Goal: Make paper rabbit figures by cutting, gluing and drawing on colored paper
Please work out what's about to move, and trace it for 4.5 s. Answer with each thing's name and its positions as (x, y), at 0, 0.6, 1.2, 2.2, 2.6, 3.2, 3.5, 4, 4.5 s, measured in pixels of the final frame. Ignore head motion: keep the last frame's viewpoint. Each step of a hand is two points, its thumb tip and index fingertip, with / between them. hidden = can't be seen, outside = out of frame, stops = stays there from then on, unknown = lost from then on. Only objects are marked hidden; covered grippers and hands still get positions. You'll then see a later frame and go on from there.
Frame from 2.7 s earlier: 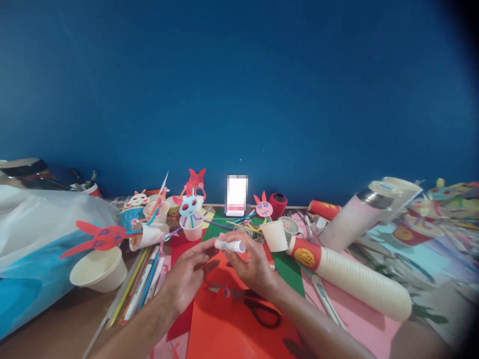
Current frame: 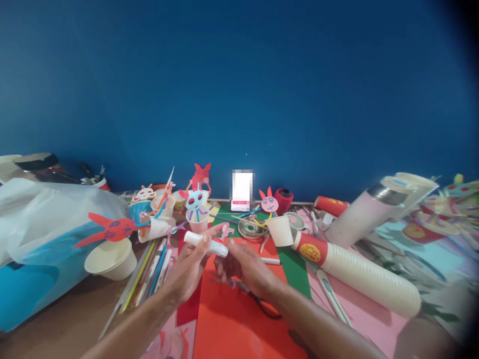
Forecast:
white glue stick: (206, 243) (205, 245) (207, 248) (204, 246) (233, 215) (225, 248) (225, 248) (225, 248) hidden
red paper rabbit face: hidden hidden hidden hidden (231, 243) (222, 241) (245, 242) (245, 245) (233, 242)
small pink paper eye: hidden hidden hidden hidden (219, 225) (216, 225) (229, 230) (229, 234) (227, 255)
left hand: (211, 234)/(222, 222) (212, 236)/(223, 224) (213, 237)/(223, 224) (209, 236)/(220, 224) (210, 237)/(215, 220) (202, 229)/(214, 222) (205, 236)/(226, 229) (212, 242)/(230, 233) (224, 260)/(229, 268)
right hand: (231, 238)/(219, 264) (222, 251)/(220, 264) (221, 256)/(221, 264) (223, 249)/(220, 267) (241, 228)/(238, 231) (230, 240)/(229, 240) (234, 235)/(231, 237) (237, 236)/(234, 240) (242, 230)/(242, 237)

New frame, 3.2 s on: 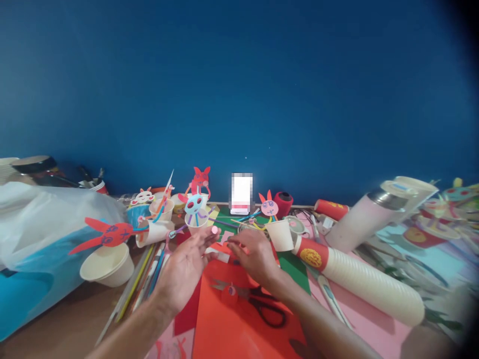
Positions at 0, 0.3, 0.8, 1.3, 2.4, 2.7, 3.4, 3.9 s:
red paper rabbit face: (221, 247) (244, 248) (244, 251) (232, 248) (235, 249) (222, 245) (221, 249) (220, 251)
small pink paper eye: (215, 230) (228, 236) (228, 240) (226, 262) (222, 255) (214, 247) stops
left hand: (201, 235)/(213, 228) (204, 242)/(225, 234) (211, 248)/(229, 239) (223, 267)/(228, 275) (227, 259)/(222, 261) (222, 253)/(217, 251) (224, 254)/(226, 253) (224, 254)/(226, 249)
right hand: (229, 246)/(228, 246) (233, 241)/(230, 243) (236, 241)/(233, 246) (242, 236)/(242, 242) (241, 234)/(242, 241) (233, 242)/(232, 247) (230, 242)/(232, 250) (229, 245)/(230, 251)

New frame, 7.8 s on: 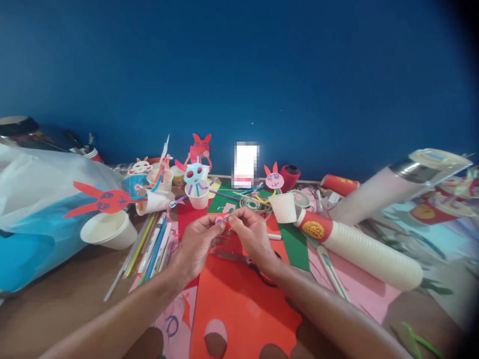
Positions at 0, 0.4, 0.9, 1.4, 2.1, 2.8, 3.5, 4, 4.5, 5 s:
red paper rabbit face: (224, 220) (223, 220) (223, 219) (223, 219) (226, 221) (222, 215) (237, 200) (227, 210) (217, 211) (206, 204)
small pink paper eye: (220, 220) (220, 221) (219, 217) (220, 218) (222, 218) (217, 213) (233, 198) (222, 208) (213, 208) (203, 203)
left hand: (228, 225)/(228, 223) (228, 225)/(228, 224) (227, 221)/(227, 222) (226, 221)/(226, 224) (225, 223)/(229, 225) (220, 219)/(221, 225) (230, 226)/(224, 245) (223, 218)/(225, 217) (213, 216)/(212, 227) (202, 209)/(203, 219)
right hand: (231, 217)/(231, 222) (231, 217)/(230, 222) (230, 217)/(229, 221) (233, 213)/(229, 221) (236, 208)/(235, 219) (230, 214)/(231, 222) (244, 201)/(246, 210) (235, 209)/(237, 217) (226, 228)/(228, 238) (226, 224)/(230, 219)

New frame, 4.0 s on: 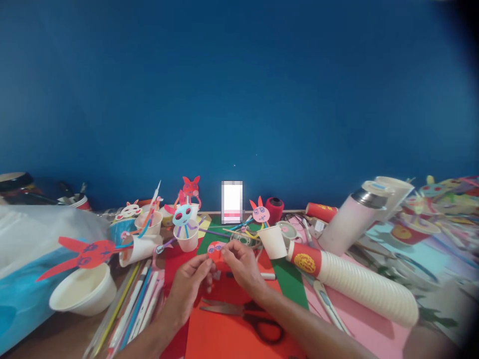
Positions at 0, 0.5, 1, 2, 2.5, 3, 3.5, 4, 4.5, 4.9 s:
white glue stick: (208, 275) (207, 277) (205, 279) (200, 294) (190, 289) (198, 290) (204, 295) (205, 298) (205, 294) (198, 305)
red paper rabbit face: (216, 251) (206, 254) (195, 247) (206, 257) (197, 250) (202, 254) (207, 257) (209, 260) (208, 259) (203, 256)
small pink paper eye: (212, 249) (202, 251) (192, 246) hidden hidden hidden hidden hidden hidden hidden
left hand: (212, 260)/(216, 259) (202, 259)/(201, 273) (191, 252)/(192, 264) (210, 275)/(210, 280) (195, 255)/(196, 264) (199, 258)/(200, 269) (201, 262)/(201, 276) (204, 265)/(203, 277) (204, 262)/(203, 275) (200, 258)/(202, 269)
right hand: (225, 249)/(227, 258) (217, 272)/(219, 284) (217, 267)/(221, 261) (207, 305)/(199, 302) (242, 258)/(237, 260) (229, 270)/(224, 263) (221, 283)/(216, 278) (218, 292)/(213, 287) (217, 291)/(214, 287) (220, 296)/(215, 283)

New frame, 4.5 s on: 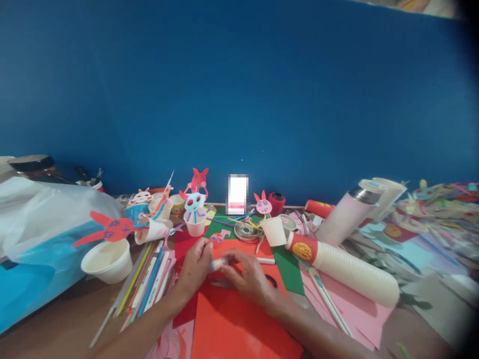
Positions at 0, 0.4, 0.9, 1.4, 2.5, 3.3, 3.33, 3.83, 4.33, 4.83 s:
white glue stick: (217, 264) (211, 273) (205, 273) (206, 274) (214, 269) stops
red paper rabbit face: (216, 240) (212, 237) (214, 236) (214, 240) (209, 228) (211, 235) (211, 235) (198, 259) (197, 256) (213, 229)
small pink paper eye: hidden hidden (211, 235) (211, 238) hidden hidden hidden (194, 258) (193, 257) (209, 227)
white marker with blue tip: (263, 261) (263, 261) (263, 261) (263, 261) (263, 261) (252, 250) (252, 250) (249, 245) (228, 257) (240, 241)
dark blue marker cap: (237, 257) (237, 257) (237, 257) (237, 257) (237, 257) (236, 258) (236, 257) (233, 250) (211, 267) (219, 247)
left hand: (213, 243)/(212, 254) (210, 239)/(210, 249) (214, 241)/(210, 249) (214, 242)/(209, 248) (207, 234)/(201, 233) (211, 238)/(203, 238) (210, 238)/(203, 239) (200, 262)/(193, 265) (198, 260)/(195, 263) (212, 234)/(206, 242)
right hand: (224, 267)/(222, 264) (226, 272)/(222, 262) (219, 275)/(222, 278) (220, 275)/(222, 280) (243, 245)/(241, 249) (250, 246)/(254, 249) (248, 249)/(253, 251) (242, 253)/(243, 253) (230, 270)/(222, 269) (239, 258)/(233, 252)

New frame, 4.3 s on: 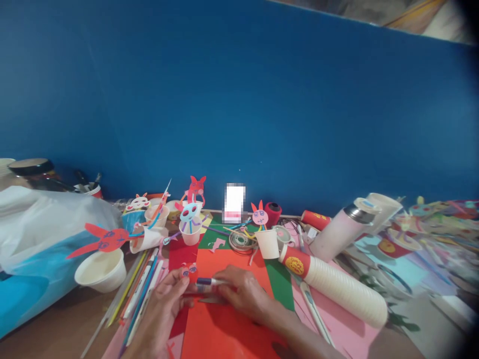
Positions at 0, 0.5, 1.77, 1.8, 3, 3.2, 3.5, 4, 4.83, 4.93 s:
red paper rabbit face: (189, 271) (207, 244) (220, 245) (220, 245) (224, 245) (224, 246) (229, 247) (217, 239) (231, 258) (232, 259)
small pink paper eye: (186, 272) (203, 242) hidden hidden hidden hidden hidden hidden hidden hidden
white marker with blue tip: (217, 282) (231, 266) (231, 256) (231, 256) (260, 248) (260, 248) (260, 246) (281, 232) (263, 249) (264, 249)
dark blue marker cap: (204, 281) (213, 260) (214, 256) (214, 257) (232, 258) (233, 259) (233, 261) (221, 250) hidden hidden
left hand: (190, 276)/(187, 277) (205, 250)/(199, 257) (218, 245)/(214, 251) (218, 245)/(214, 251) (223, 248)/(221, 253) (225, 249)/(219, 254) (228, 250)/(222, 254) (218, 245)/(211, 249) (233, 258)/(225, 261) (231, 256)/(228, 261)
right hand: (222, 285)/(214, 284) (232, 273)/(227, 266) (231, 266)/(227, 267) (231, 266)/(227, 268) (237, 254)/(234, 258) (237, 254)/(237, 260) (242, 253)/(242, 260) (268, 231)/(268, 238) (239, 250)/(239, 242) (240, 249)/(239, 241)

